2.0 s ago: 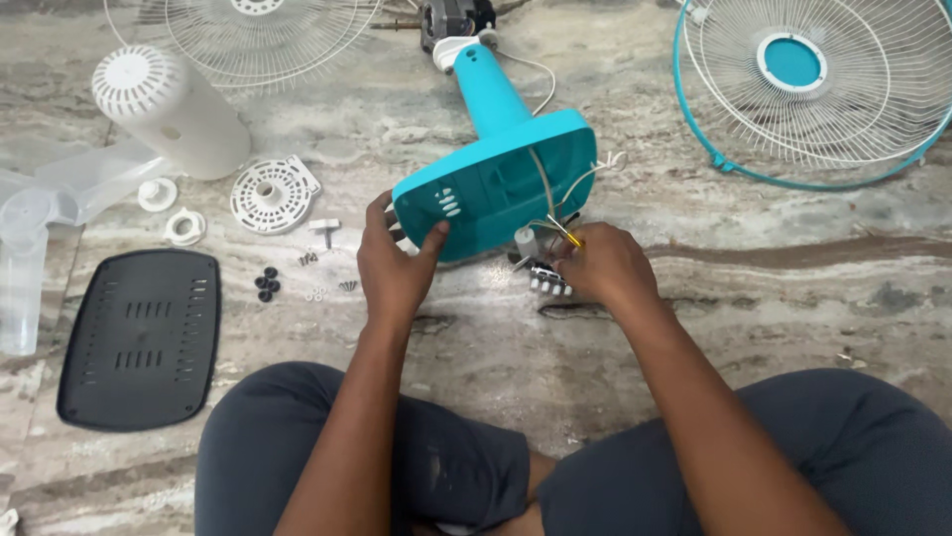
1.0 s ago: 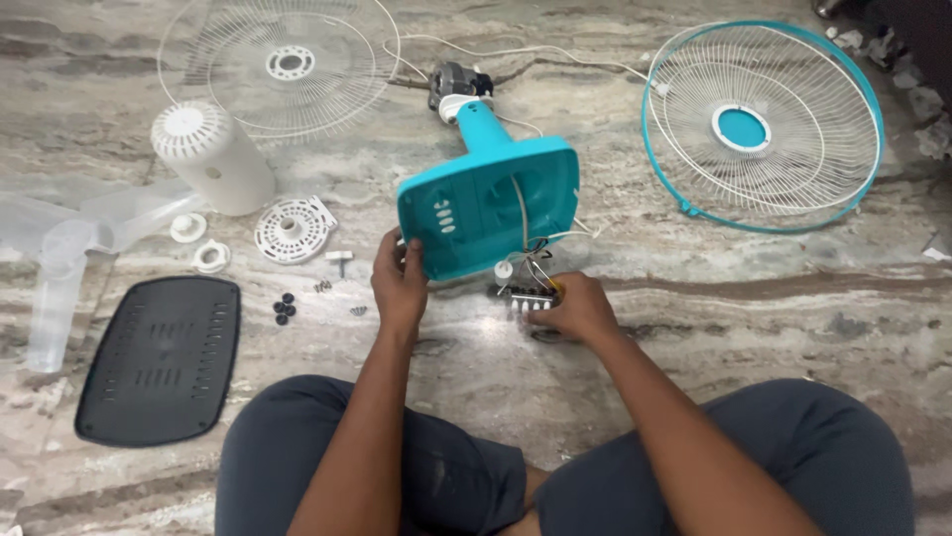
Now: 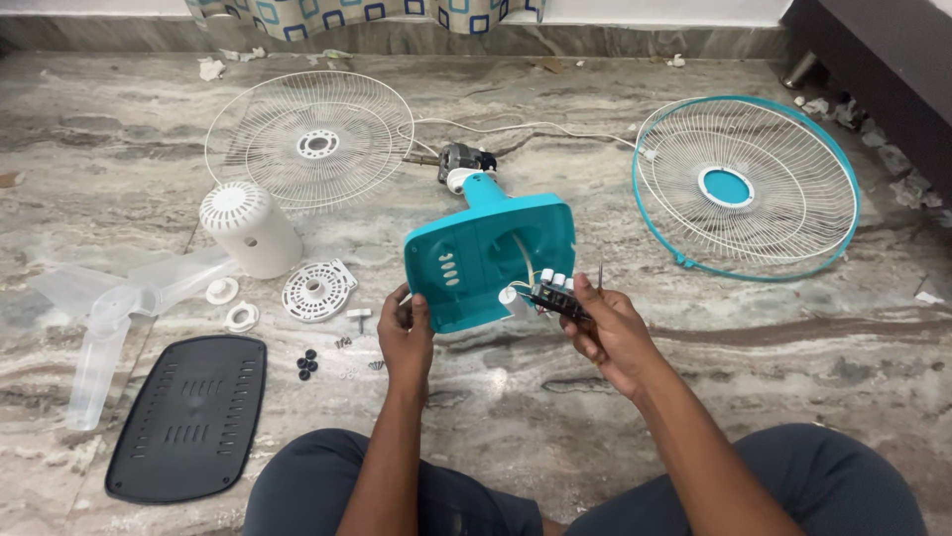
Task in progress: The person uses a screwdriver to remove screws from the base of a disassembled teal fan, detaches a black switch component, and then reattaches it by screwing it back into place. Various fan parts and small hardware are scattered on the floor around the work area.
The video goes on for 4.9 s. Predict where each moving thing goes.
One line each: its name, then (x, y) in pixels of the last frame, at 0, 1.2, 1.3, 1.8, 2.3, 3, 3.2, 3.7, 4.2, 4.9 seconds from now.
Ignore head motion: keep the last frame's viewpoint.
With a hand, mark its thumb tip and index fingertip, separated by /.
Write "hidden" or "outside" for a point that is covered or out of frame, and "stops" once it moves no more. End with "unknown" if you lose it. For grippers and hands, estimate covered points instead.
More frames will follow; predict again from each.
teal fan base with motor: (489, 246) (492, 254) (496, 255) (503, 262) (514, 253) (528, 239) (528, 237) (531, 233) (534, 235) (524, 253)
black switch block with white buttons: (556, 296) (523, 352) (528, 355) (525, 335) (503, 316) (519, 284) (518, 283) (514, 285) (513, 285) (499, 289)
yellow-handled screwdriver: (599, 287) (563, 324) (562, 329) (558, 315) (542, 306) (564, 288) (564, 288) (552, 286) stops
left hand: (421, 294)/(414, 285) (431, 312)/(419, 298) (437, 317)/(426, 300) (443, 323)/(434, 294) (461, 311)/(458, 281) (484, 306)/(466, 256) (482, 298)/(464, 255) (486, 300)/(470, 257) (494, 304)/(479, 262) (499, 301)/(467, 255)
right hand: (582, 275)/(554, 310) (529, 346)/(542, 356) (530, 349)/(546, 357) (527, 344)/(540, 336) (506, 329)/(518, 306) (516, 299)/(538, 270) (517, 299)/(533, 271) (511, 296)/(521, 263) (511, 294)/(531, 272) (506, 296)/(522, 287)

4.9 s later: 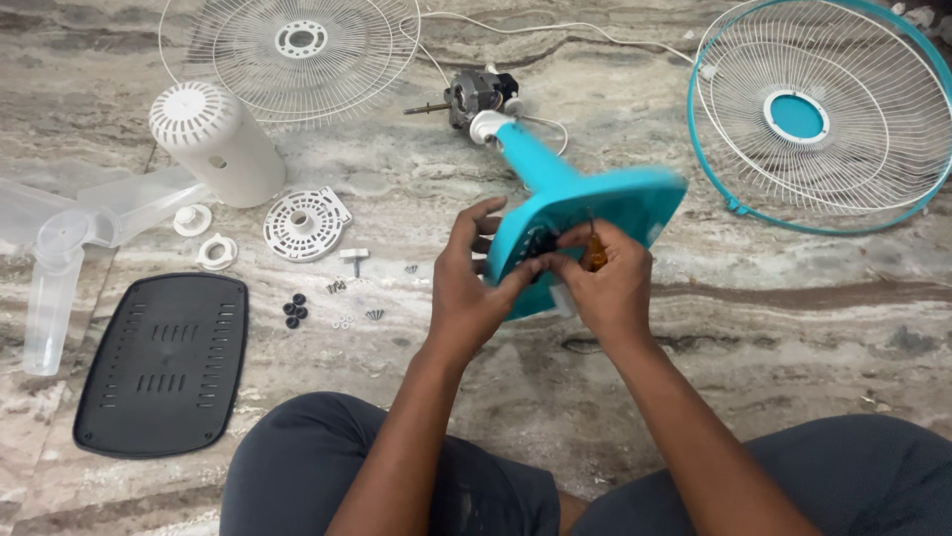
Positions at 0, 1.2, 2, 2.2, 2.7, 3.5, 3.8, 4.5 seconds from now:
teal fan base with motor: (573, 205) (566, 223) (551, 226) (546, 219) (546, 218) (545, 226) (545, 228) (545, 217)
black switch block with white buttons: (535, 247) (524, 270) (508, 273) (501, 264) (499, 264) (496, 271) (495, 274) (500, 267)
yellow-handled screwdriver: (593, 246) (591, 258) (642, 252) (656, 245) (657, 252) (653, 255) (669, 254) (666, 268)
left hand: (536, 263)/(500, 203) (526, 294)/(505, 249) (508, 288)/(477, 270) (504, 284)/(470, 259) (504, 282)/(464, 263) (501, 286)/(466, 269) (501, 291)/(466, 271) (369, 308)/(369, 302)
right hand: (542, 255)/(563, 246) (550, 285)/(561, 268) (613, 269)/(613, 256) (615, 255)/(618, 243) (618, 261)/(620, 244) (616, 263)/(621, 248) (630, 263)/(635, 249) (627, 284)/(625, 271)

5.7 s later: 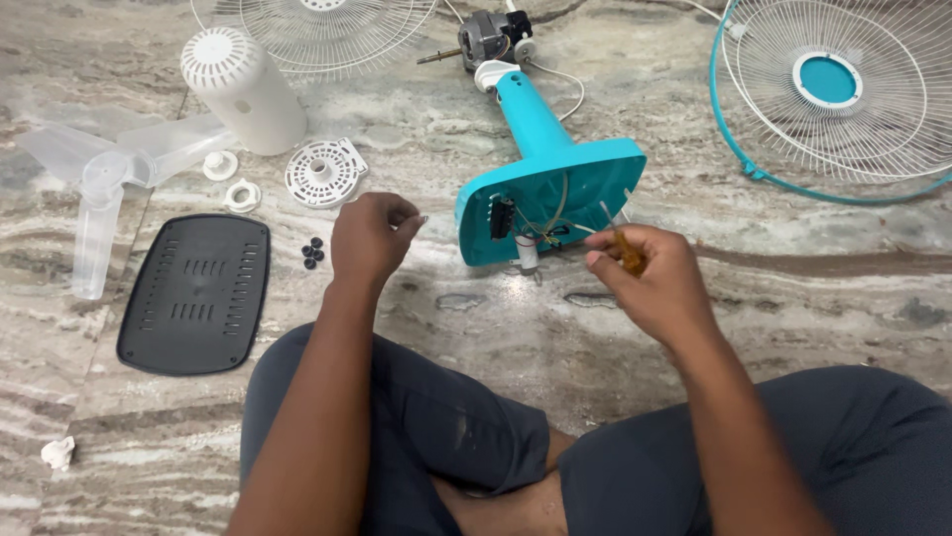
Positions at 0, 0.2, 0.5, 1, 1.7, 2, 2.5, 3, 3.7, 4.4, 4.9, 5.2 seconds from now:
yellow-handled screwdriver: (623, 246) (596, 242) (556, 233) (556, 228) (543, 213) (542, 213) (544, 212) (540, 215) (536, 215) (527, 212) (523, 206) (518, 201)
small metal screw: (424, 217) (457, 223) (516, 233) (514, 228) (505, 197) (506, 197) (506, 198) (506, 198) (507, 196) hidden hidden hidden
left hand: (419, 221)/(413, 217) (455, 218)/(458, 206) (509, 235)/(493, 211) (505, 228)/(492, 216) (493, 196)/(482, 164) (488, 191)/(483, 166) stops
right hand: (590, 258)/(589, 247) (560, 250)/(560, 248) (522, 234)/(518, 231) (520, 232)/(519, 235) (510, 206)/(508, 206) (510, 204)/(510, 206) (510, 206)/(510, 206) (511, 203)/(510, 206) (507, 202)/(511, 209) (513, 194)/(522, 211) (505, 197)/(520, 206) (506, 195)/(518, 219)

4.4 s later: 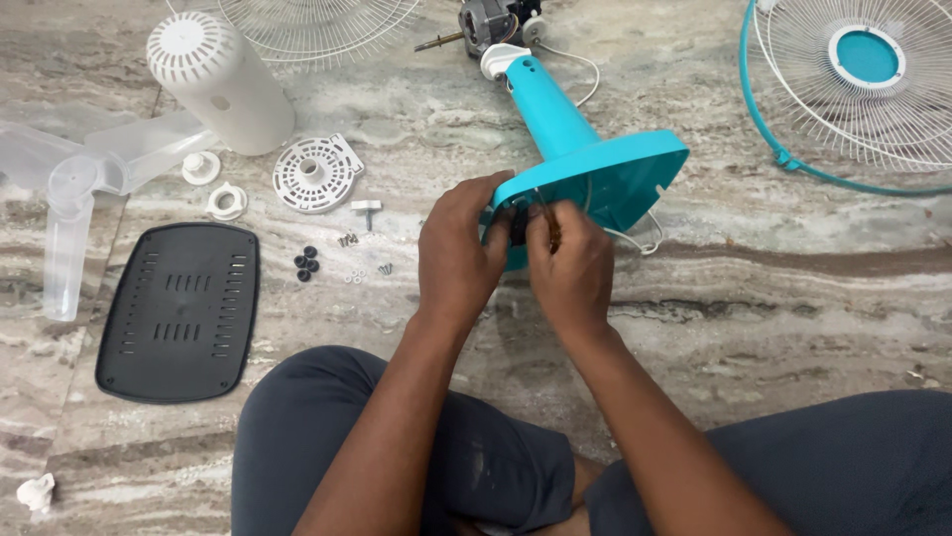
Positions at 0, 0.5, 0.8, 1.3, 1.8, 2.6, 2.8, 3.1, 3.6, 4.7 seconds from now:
yellow-handled screwdriver: (552, 228) (548, 222) (542, 215) (592, 236) (577, 262) (573, 263) (574, 264) (572, 264) (574, 258) (557, 249)
left hand: (507, 211)/(507, 174) (501, 214)/(506, 175) (504, 212)/(506, 174) (526, 225)/(508, 171) stops
right hand: (536, 207)/(546, 226) (528, 212)/(545, 222) (528, 209)/(541, 235) (576, 245)/(586, 214) (577, 281)/(592, 265) (574, 276)/(585, 262) (573, 276)/(585, 262) (571, 275)/(583, 262) (572, 266)/(578, 256) (561, 255)/(566, 265)

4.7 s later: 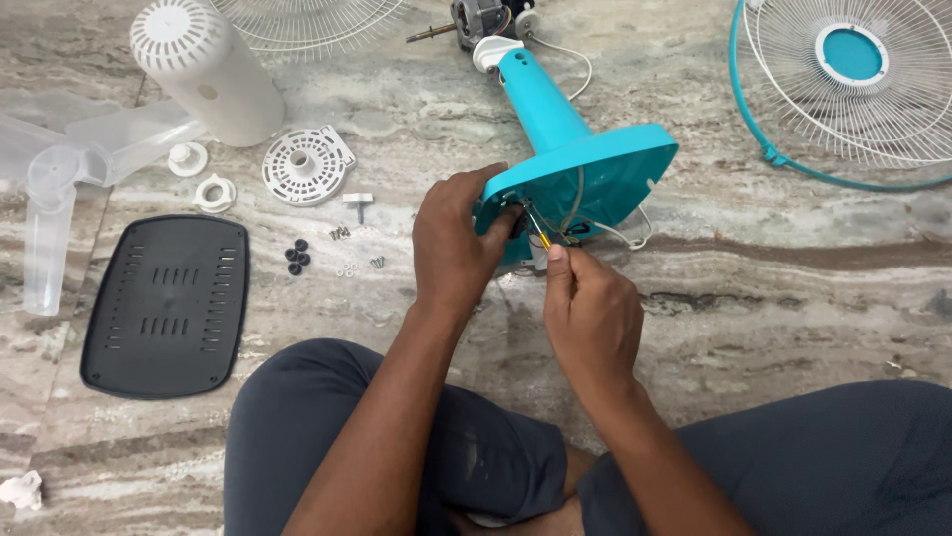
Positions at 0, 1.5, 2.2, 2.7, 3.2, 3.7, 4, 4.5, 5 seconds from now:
right hand: (551, 249)/(556, 259) (551, 249)/(561, 242) (542, 269)/(549, 251) (551, 259)/(562, 246) (547, 268)/(559, 252) (559, 249)/(557, 269) (542, 277)/(560, 248) (545, 264)/(552, 246) (535, 273)/(565, 245)

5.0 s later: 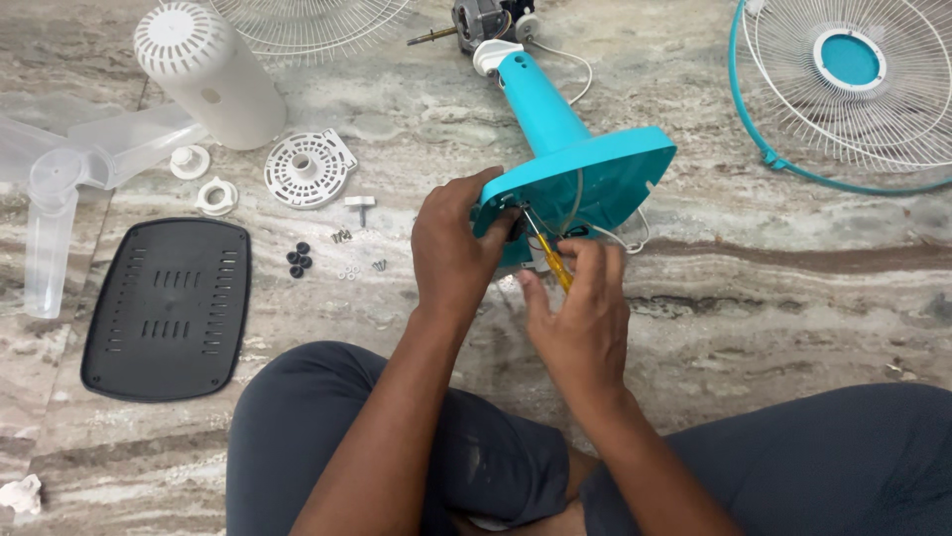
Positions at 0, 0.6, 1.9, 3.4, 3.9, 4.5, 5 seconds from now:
yellow-handled screwdriver: (552, 256) (555, 255) (553, 254) (554, 274) stops
left hand: (511, 216)/(498, 173) (509, 213)/(496, 172) (532, 238)/(465, 180) (551, 247)/(484, 183) (556, 252)/(485, 182) (548, 251)/(492, 183) (542, 251)/(493, 183)
right hand: (536, 274)/(565, 245) (550, 268)/(559, 250) (554, 274)/(566, 249) (555, 299)/(565, 290) (552, 294)/(571, 285) (547, 302)/(560, 296) (547, 299)/(567, 284)

